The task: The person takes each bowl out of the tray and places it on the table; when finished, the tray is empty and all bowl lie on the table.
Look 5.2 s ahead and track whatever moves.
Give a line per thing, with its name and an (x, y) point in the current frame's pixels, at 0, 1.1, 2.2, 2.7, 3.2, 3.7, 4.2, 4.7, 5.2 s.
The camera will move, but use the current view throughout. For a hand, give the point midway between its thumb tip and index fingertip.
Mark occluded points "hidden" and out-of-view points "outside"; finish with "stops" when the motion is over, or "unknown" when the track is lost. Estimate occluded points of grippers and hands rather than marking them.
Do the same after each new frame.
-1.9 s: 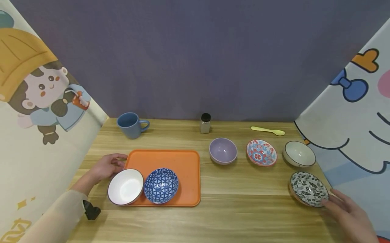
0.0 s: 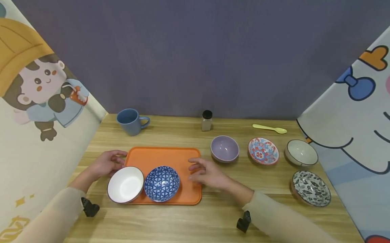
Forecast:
blue patterned bowl: (162, 184) (162, 184) (163, 186) (170, 185) (183, 177) (210, 170) (240, 174) (259, 181) (265, 185)
right hand: (190, 170) (171, 180) (174, 182) (183, 180) (198, 173) (226, 168) (257, 174) (276, 184) (284, 190)

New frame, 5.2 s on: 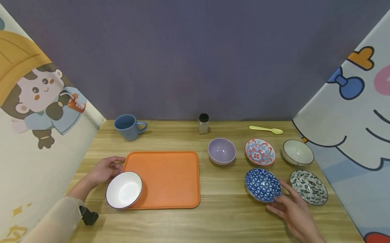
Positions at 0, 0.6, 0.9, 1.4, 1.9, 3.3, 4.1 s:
right hand: (282, 190) (281, 192) (281, 193) (283, 194) (287, 186) (164, 171) (137, 185)

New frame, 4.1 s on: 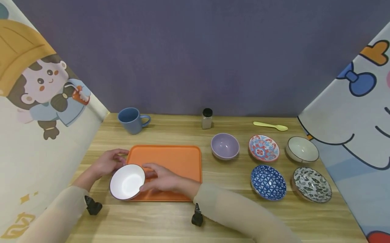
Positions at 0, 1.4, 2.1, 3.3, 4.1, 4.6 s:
white bowl with dark rim: (127, 182) (127, 183) (135, 181) (188, 173) (210, 177) (216, 179)
right hand: (141, 178) (138, 179) (149, 176) (203, 170) (226, 177) (231, 180)

